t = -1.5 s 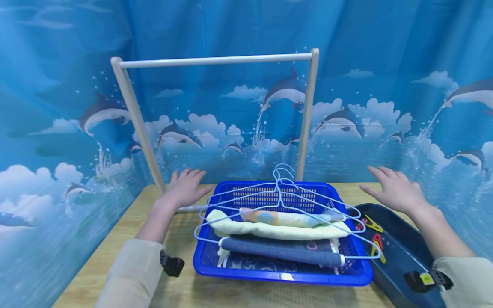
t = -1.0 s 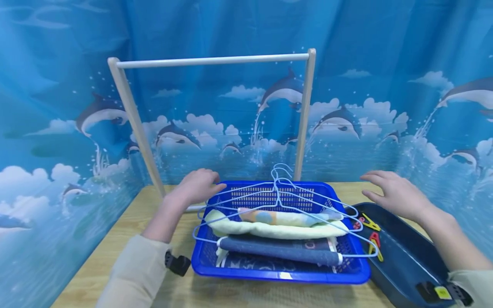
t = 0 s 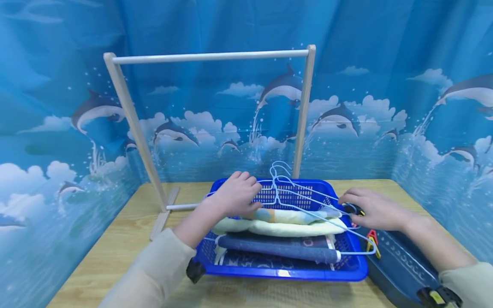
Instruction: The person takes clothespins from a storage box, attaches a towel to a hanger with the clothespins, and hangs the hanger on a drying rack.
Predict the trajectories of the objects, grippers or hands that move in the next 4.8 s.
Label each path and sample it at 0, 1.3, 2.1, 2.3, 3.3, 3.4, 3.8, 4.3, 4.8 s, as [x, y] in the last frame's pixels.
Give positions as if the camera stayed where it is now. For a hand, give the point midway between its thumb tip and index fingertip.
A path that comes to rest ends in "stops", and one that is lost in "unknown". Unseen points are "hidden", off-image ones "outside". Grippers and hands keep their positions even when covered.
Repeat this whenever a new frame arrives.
light blue wire hanger: [277, 201] [279, 202] [276, 188] [276, 187] [267, 159] [266, 157] [263, 147] [260, 135] [245, 109]
dark blue dragon towel: [277, 251] [278, 251] [277, 251] [277, 249] [277, 239] [276, 237] [276, 233] [274, 229] [264, 219]
left hand: [257, 201] [267, 209] [263, 193] [263, 190] [258, 168] [257, 166] [255, 154] [251, 141] [236, 117]

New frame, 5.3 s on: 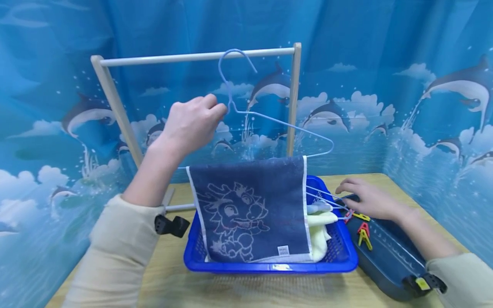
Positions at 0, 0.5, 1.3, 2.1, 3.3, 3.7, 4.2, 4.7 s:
light blue wire hanger: [233, 108] [236, 112] [242, 117] [243, 120] stops
left hand: [223, 115] [225, 118] [229, 123] [228, 126] stops
right hand: [339, 199] [361, 186] [361, 202] [346, 208] [355, 221] stops

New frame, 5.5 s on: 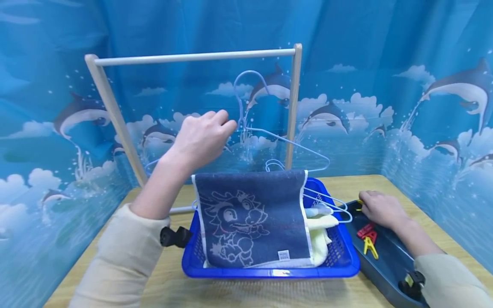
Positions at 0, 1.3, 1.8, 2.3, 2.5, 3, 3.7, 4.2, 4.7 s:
light blue wire hanger: [242, 124] [238, 117] [244, 115] [247, 113] [248, 113] [246, 114] [247, 116] [248, 117] [251, 115]
yellow clothespin: [360, 206] [378, 186] [371, 167] [343, 165] [327, 164] [270, 161] [239, 171] [230, 170] [219, 168]
left hand: [226, 129] [224, 122] [230, 121] [233, 120] [231, 119] [232, 119] [234, 121] stops
right hand: [365, 206] [372, 187] [364, 165] [343, 167] [327, 164] [272, 162] [238, 173] [231, 171] [221, 170]

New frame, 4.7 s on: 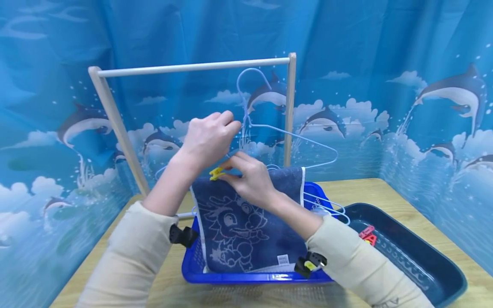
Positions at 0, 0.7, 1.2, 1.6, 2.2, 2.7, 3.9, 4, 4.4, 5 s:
left hand: [233, 128] [231, 128] [232, 127] [236, 126] [234, 129] [238, 132] [222, 140] [221, 139] [222, 139] [225, 142]
right hand: [218, 174] [225, 174] [216, 174] [216, 176] [222, 177] [296, 136] [331, 156] [341, 163] [360, 197] [369, 201]

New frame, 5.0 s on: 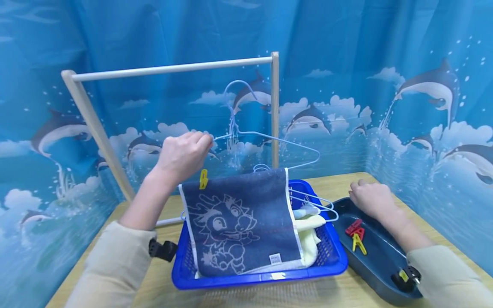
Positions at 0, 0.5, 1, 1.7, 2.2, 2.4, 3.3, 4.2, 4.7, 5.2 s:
red clothespin: [354, 227] [354, 227] [354, 235] [356, 229] [358, 224] [354, 215] [358, 212] [356, 194] [340, 182] [308, 171]
right hand: [355, 196] [348, 212] [348, 225] [350, 218] [347, 209] [348, 205] [356, 201] [356, 190] [343, 181] [319, 174]

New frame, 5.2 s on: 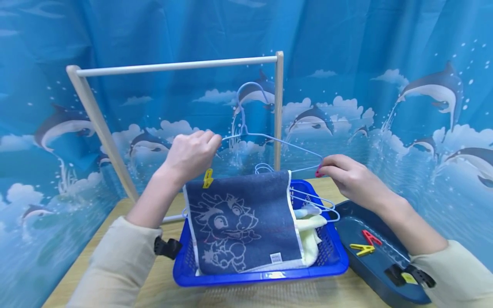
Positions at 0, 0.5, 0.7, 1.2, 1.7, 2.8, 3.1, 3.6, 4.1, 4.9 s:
red clothespin: [320, 171] [305, 158] [299, 159] [288, 166] [287, 166] [290, 166] [291, 168] stops
right hand: [323, 175] [308, 168] [304, 166] [292, 173] [291, 171] [298, 173] [296, 174] stops

